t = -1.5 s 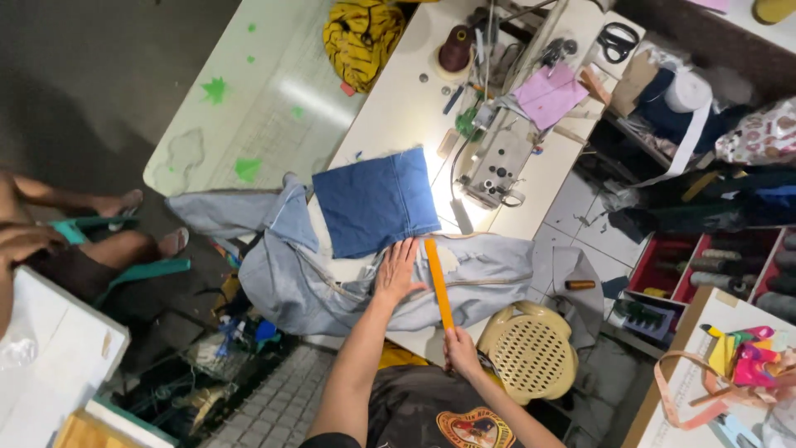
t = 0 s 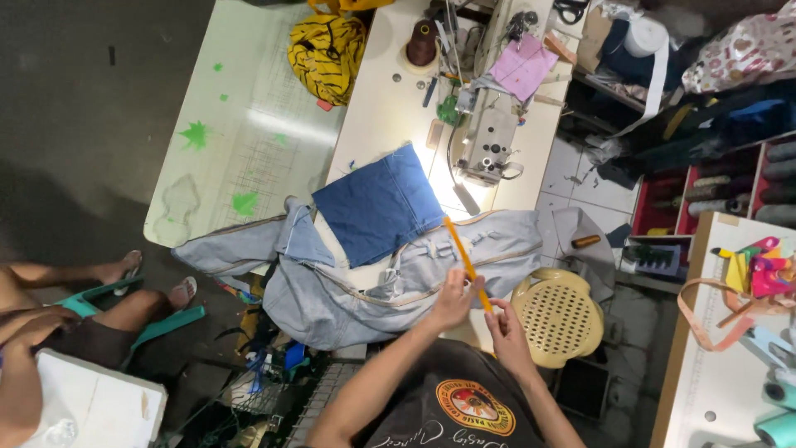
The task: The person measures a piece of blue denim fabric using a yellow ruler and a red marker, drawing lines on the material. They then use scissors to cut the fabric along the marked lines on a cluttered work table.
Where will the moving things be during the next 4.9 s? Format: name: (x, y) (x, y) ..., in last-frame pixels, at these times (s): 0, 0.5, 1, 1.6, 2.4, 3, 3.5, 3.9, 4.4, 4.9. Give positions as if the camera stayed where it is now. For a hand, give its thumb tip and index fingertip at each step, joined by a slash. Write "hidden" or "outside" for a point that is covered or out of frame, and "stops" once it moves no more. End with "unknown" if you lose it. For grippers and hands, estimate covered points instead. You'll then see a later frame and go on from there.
yellow ruler: (469, 266) (436, 289) (428, 287) (427, 284) (428, 283) (447, 286) (449, 282) (478, 286) (475, 255) (470, 250)
left hand: (478, 276)/(473, 281) (424, 261)/(424, 248) (423, 268)/(419, 246) (422, 269)/(416, 241) (424, 268)/(415, 241) (444, 273)/(436, 243) (446, 266)/(437, 236) (452, 277)/(435, 264) (453, 279)/(431, 267) (453, 260)/(426, 265)
right hand: (486, 313)/(484, 302) (448, 318)/(440, 328) (434, 318)/(428, 337) (430, 316)/(426, 338) (433, 315)/(431, 334) (456, 318)/(453, 342) (457, 311)/(453, 333) (507, 300)/(520, 321) (499, 247)/(523, 251) (490, 243)/(514, 246)

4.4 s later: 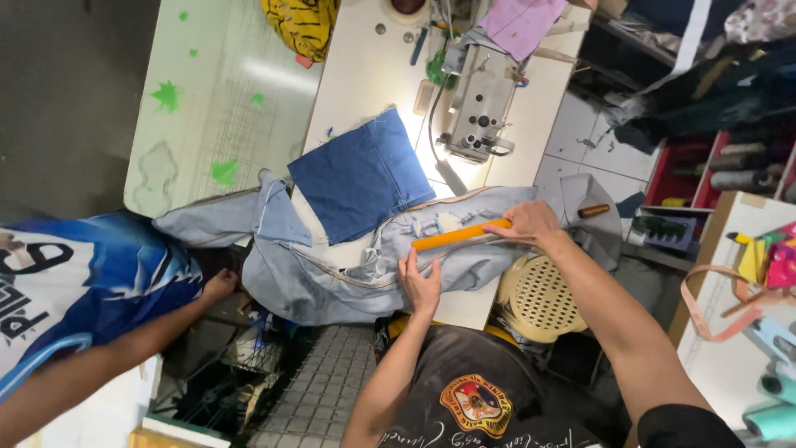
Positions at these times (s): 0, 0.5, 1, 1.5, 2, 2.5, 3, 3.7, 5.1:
yellow ruler: (461, 235) (457, 230) (455, 230) (464, 232) (374, 208) (372, 182) (398, 164) (345, 210) (339, 196)
dark blue denim piece: (361, 175) (361, 175) (361, 175) (362, 173) (373, 166) (363, 142) (367, 156) (369, 151) (370, 125)
left hand: (437, 261)/(415, 247) (439, 240)/(409, 245) (437, 240)/(408, 246) (338, 218)/(339, 197) (366, 205)/(360, 182) (333, 191)/(333, 158) (323, 222)/(318, 188) (329, 218)/(321, 181) (326, 191)/(328, 195)
right hand: (487, 229)/(514, 233) (478, 224)/(505, 226) (473, 225)/(504, 220) (484, 234)/(512, 245) (358, 251)/(363, 249) (354, 224)/(366, 217) (389, 204)/(413, 208) (353, 241)/(343, 255) (385, 212)/(387, 211)

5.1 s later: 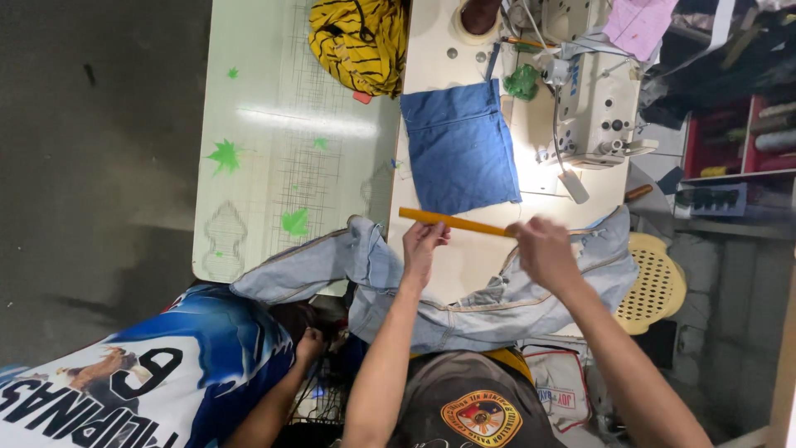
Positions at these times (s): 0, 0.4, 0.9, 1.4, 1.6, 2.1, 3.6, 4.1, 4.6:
yellow ruler: (459, 224) (485, 172) (426, 153) (423, 162) (425, 196) (432, 201) hidden hidden (421, 231)
dark blue denim piece: (459, 147) (459, 147) (459, 147) (454, 142) (433, 160) (443, 161) stops
left hand: (442, 222)/(443, 225) (458, 217)/(461, 215) (417, 189)/(427, 182) (436, 192)/(438, 177) (450, 214)/(446, 196) (458, 206)/(459, 186) unknown
right hand: (518, 231)/(516, 230) (465, 190)/(466, 187) (427, 165)/(430, 165) (456, 214)/(454, 197) (488, 208)/(485, 191) (517, 241)/(520, 230) (650, 22)/(657, 12) outside outside

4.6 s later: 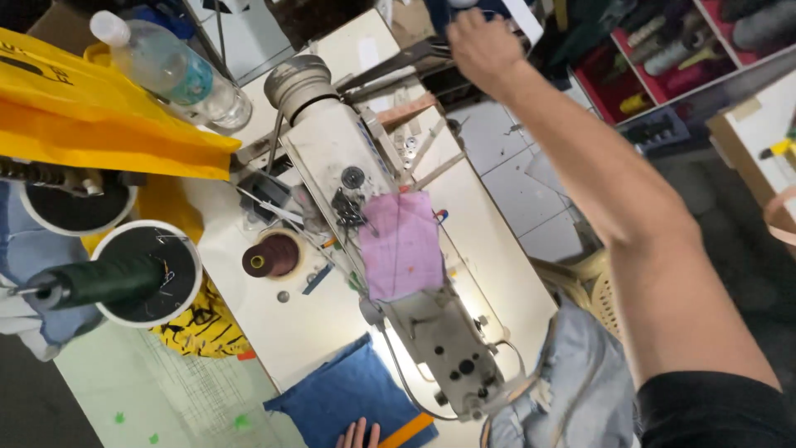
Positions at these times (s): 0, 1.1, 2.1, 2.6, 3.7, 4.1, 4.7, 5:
yellow ruler: (388, 441) hidden outside outside outside outside stops
dark blue denim piece: (348, 401) hidden (255, 443) outside outside outside outside outside
black-handled scissors: (408, 57) outside outside outside outside stops
red marking chalk: (247, 356) (247, 356) (247, 356) (247, 356) (247, 356) (239, 348) outside outside
right hand: (461, 48)/(455, 28) outside outside outside (213, 374)/(236, 354) (231, 356)/(245, 336) outside outside

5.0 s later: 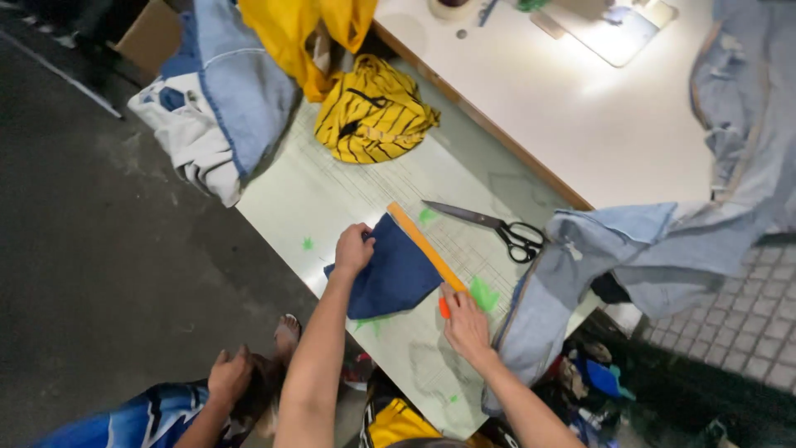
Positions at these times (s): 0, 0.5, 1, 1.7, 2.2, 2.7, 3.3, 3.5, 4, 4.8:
yellow ruler: (430, 253) (430, 253) (430, 253) (430, 253) (430, 253) (430, 253) (438, 239) (446, 241) (455, 293) (389, 273)
dark blue denim piece: (387, 271) (382, 248) (374, 252) (386, 248) (383, 270) (349, 300) (367, 241) (364, 240) (352, 249) (353, 250)
red marking chalk: (444, 307) (403, 296) (401, 313) (436, 326) (411, 301) (402, 368) (438, 268) (447, 282) (468, 315) (402, 302)
left hand: (375, 237)/(371, 230) (384, 214)/(380, 207) (397, 213)/(401, 204) (400, 233)/(412, 207) unknown
right hand: (452, 313)/(444, 283) (409, 294)/(410, 271) (399, 306)/(401, 308) (436, 326)/(432, 323) (382, 282)/(405, 267) (385, 351)/(405, 347) (432, 264)/(452, 255) (442, 270)/(454, 269) (449, 316)/(454, 313) (388, 295)/(389, 295)

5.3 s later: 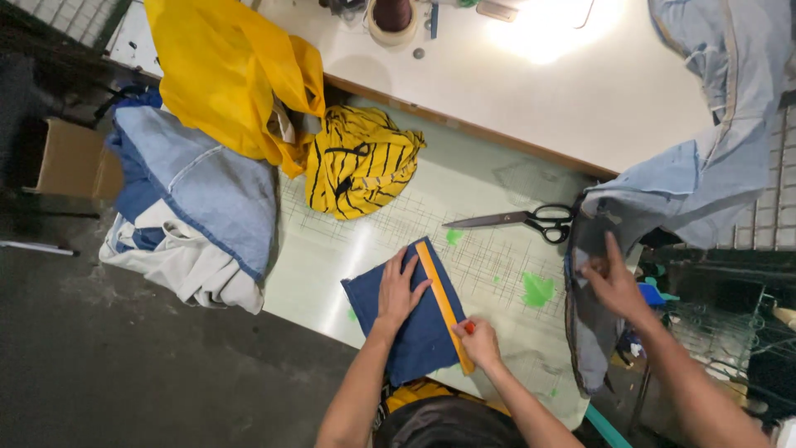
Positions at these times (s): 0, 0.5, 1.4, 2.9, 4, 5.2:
yellow ruler: (444, 306) (444, 301) (439, 295) (440, 303) (442, 305) (417, 299)
red marking chalk: (470, 327) (471, 321) hidden hidden hidden (441, 293)
left hand: (431, 279)/(417, 257) (438, 283)/(419, 250) (437, 296)/(414, 252) (441, 307)/(415, 252) (439, 308)/(413, 254) (419, 275)/(411, 267)
right hand: (452, 324)/(456, 326) (453, 320)/(462, 322) (447, 331)/(450, 307) (448, 337)/(445, 305) (442, 296)/(432, 281) (446, 297)/(429, 270)

